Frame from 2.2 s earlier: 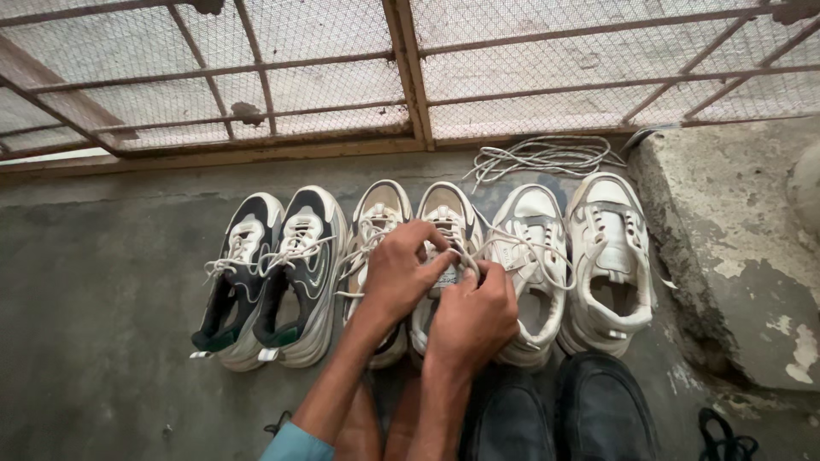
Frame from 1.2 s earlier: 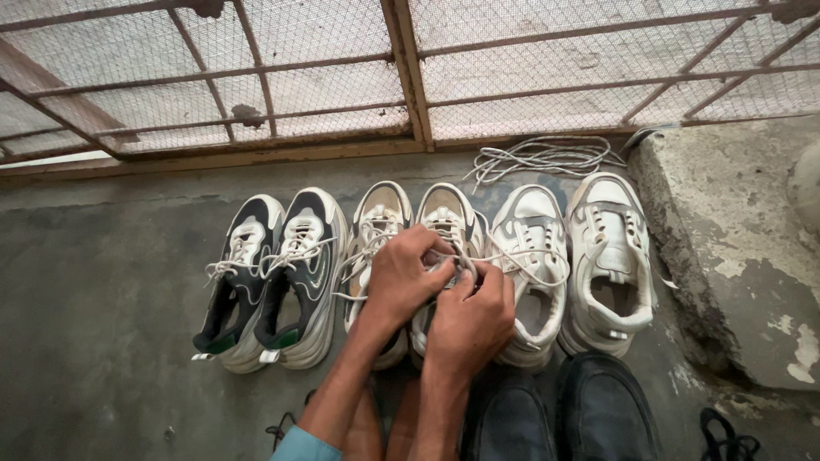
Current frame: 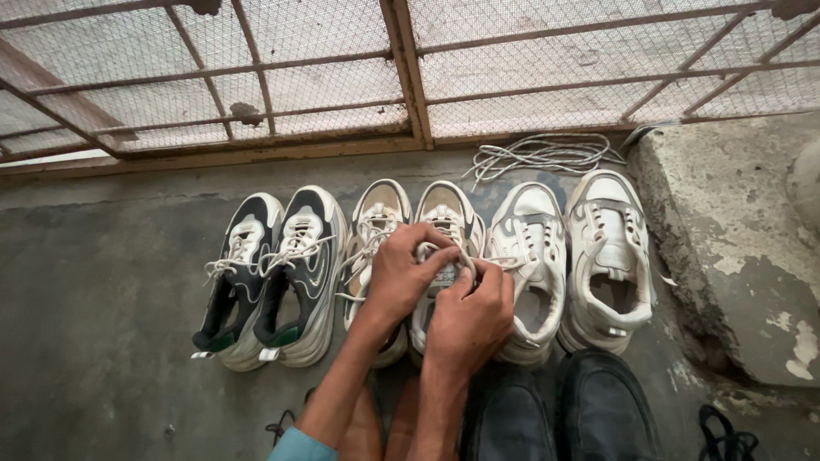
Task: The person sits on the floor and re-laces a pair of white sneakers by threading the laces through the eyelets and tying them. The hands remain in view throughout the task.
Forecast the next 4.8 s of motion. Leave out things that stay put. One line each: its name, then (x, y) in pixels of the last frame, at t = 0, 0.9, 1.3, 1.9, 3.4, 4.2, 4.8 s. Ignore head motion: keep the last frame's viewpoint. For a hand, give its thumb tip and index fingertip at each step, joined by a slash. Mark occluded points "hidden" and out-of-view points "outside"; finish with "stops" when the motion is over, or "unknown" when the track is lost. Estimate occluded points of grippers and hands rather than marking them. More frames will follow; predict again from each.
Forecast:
white shoelace of beige-toed sneaker: (461, 252) (450, 240) (443, 242) (451, 241) (446, 239) (409, 239) (470, 247)
left hand: (455, 251)/(449, 247) (452, 259)/(448, 250) (422, 225)/(424, 231) (450, 262)/(442, 258) (436, 242)/(436, 243) (375, 172)/(387, 175) (430, 262)/(414, 241)
right hand: (464, 270)/(475, 265) (464, 272)/(476, 265) (464, 273)/(476, 266) (464, 272)/(476, 266) (464, 273)/(473, 267) (435, 244)/(435, 235) (529, 272)/(543, 240)

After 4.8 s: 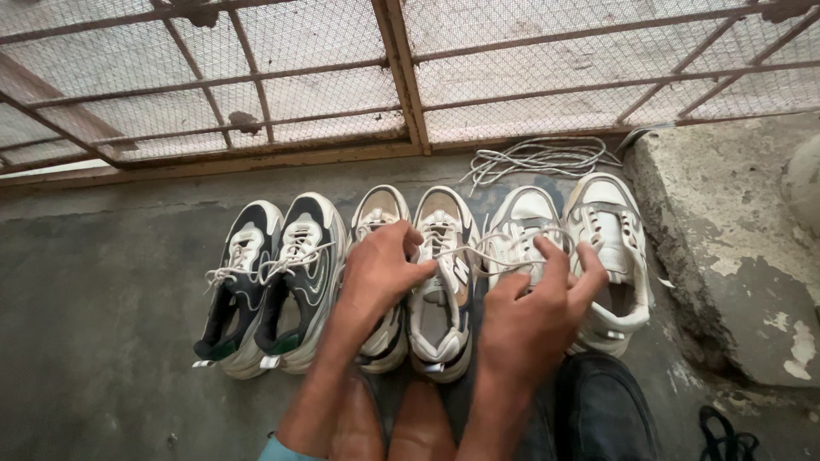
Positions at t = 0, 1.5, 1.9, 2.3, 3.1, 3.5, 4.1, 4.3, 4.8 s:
white shoelace of beige-toed sneaker: (468, 251) (453, 249) (454, 250) (451, 249) (449, 246) (448, 244) (441, 237) (434, 235) (433, 236)
left hand: (429, 266)/(412, 246) (420, 235)/(420, 238) (425, 246)/(419, 241) (417, 232)/(412, 234) (424, 241)/(416, 240) (429, 241)/(417, 240) (425, 234)/(414, 235) (407, 222)/(399, 230) (403, 218)/(401, 231)
right hand: (527, 276)/(541, 244) (419, 279)/(432, 260) (421, 279)/(435, 263) stops

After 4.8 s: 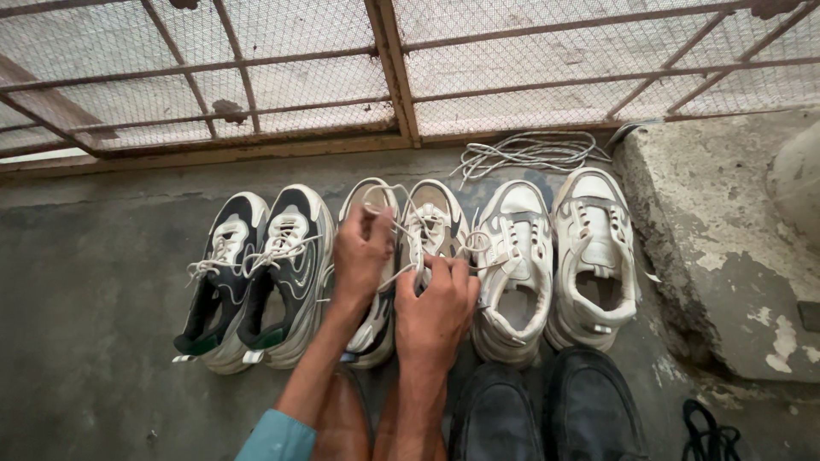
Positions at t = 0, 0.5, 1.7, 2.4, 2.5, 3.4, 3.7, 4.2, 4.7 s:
white shoelace of beige-toed sneaker: (420, 229) (420, 228) (421, 231) (408, 231) (408, 232) (403, 214) (429, 248) (497, 227) (470, 236)
left hand: (390, 211)/(388, 224) (391, 213)/(391, 222) (404, 225)/(398, 225) (361, 209)/(367, 221) (360, 207)/(365, 218) (349, 201)/(353, 233) (408, 301)/(372, 324) (430, 199)/(430, 215) (422, 248)/(425, 240)
right hand: (413, 272)/(428, 256) (414, 273)/(427, 259) (415, 273)/(428, 259) (416, 271)/(428, 258) (416, 272)/(428, 258) (404, 265)/(438, 243) (416, 210)/(441, 191) (620, 227)/(612, 198) (422, 287)/(437, 265)

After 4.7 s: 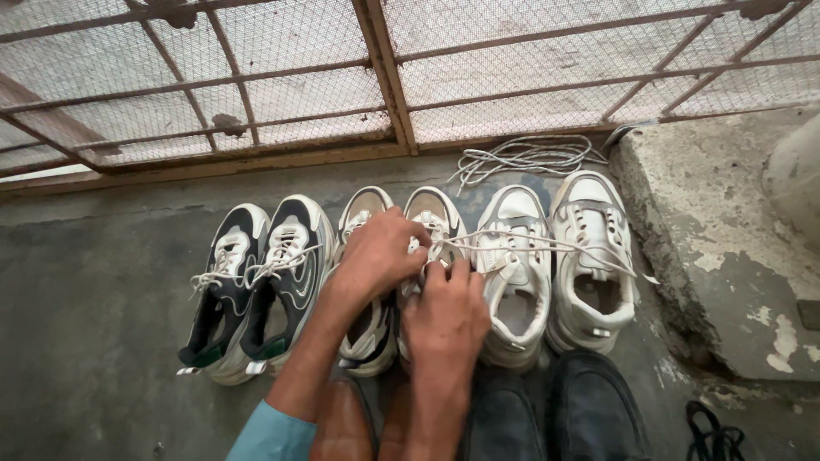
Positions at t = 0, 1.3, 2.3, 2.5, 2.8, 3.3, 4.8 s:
white shoelace of beige-toed sneaker: (468, 242) (455, 242) (430, 246) (423, 240) (417, 239) (404, 253) (397, 259)
left hand: (420, 254)/(423, 247) (396, 237)/(398, 220) (391, 244)/(392, 264) (394, 215)/(398, 248) (386, 221)/(385, 244) (351, 271)/(352, 286) (382, 242)/(379, 251)
right hand: (420, 293)/(435, 271) (430, 226)/(409, 248) (441, 234)/(424, 234) (385, 241)/(376, 247) (376, 244)/(368, 251) (442, 234)/(410, 227) (326, 287)/(321, 288)

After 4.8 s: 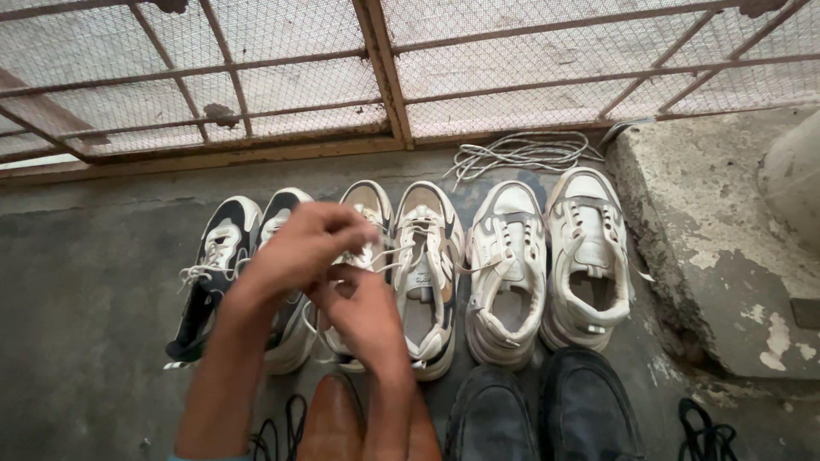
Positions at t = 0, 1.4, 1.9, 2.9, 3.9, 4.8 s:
white shoelace of beige-toed sneaker: (391, 254) (410, 253) (419, 238) (422, 226) (425, 217) (430, 223)
left hand: (376, 235)/(373, 245) (415, 230)/(401, 235) (420, 215)/(416, 208) (414, 229)/(415, 219) (418, 209)/(417, 198) (416, 232)/(414, 225)
right hand: (318, 281)/(313, 282) (433, 257)/(431, 248) (426, 226)/(435, 205) (444, 214)/(444, 206) (421, 227)/(428, 178) (464, 214)/(465, 200)

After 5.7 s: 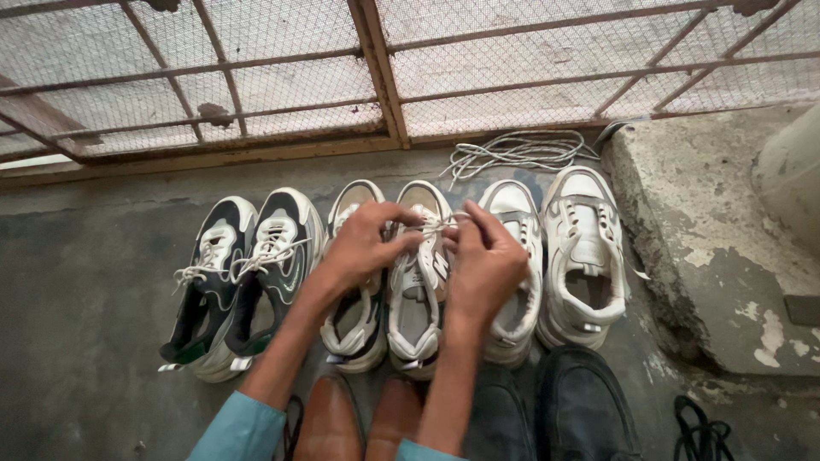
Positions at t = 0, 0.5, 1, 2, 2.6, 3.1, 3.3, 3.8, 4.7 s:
white shoelace of beige-toed sneaker: (432, 225) (416, 216) (438, 225) (428, 226) (427, 223) (423, 219) (429, 227) (420, 216) (451, 232)
left hand: (415, 236)/(414, 221) (405, 201)/(403, 199) (410, 229)/(410, 221) (409, 233)/(403, 221) (420, 230)/(418, 224) (416, 219)/(418, 208) (414, 233)/(412, 224) (409, 215)/(412, 205) (415, 242)/(418, 231)
right hand: (469, 221)/(472, 203) (410, 216)/(414, 183) (482, 208)/(480, 196) (445, 234)/(455, 223) (440, 216)/(443, 207) (427, 218)/(429, 198) (463, 222)/(462, 211) (420, 217)/(426, 194) (517, 222)/(585, 177)

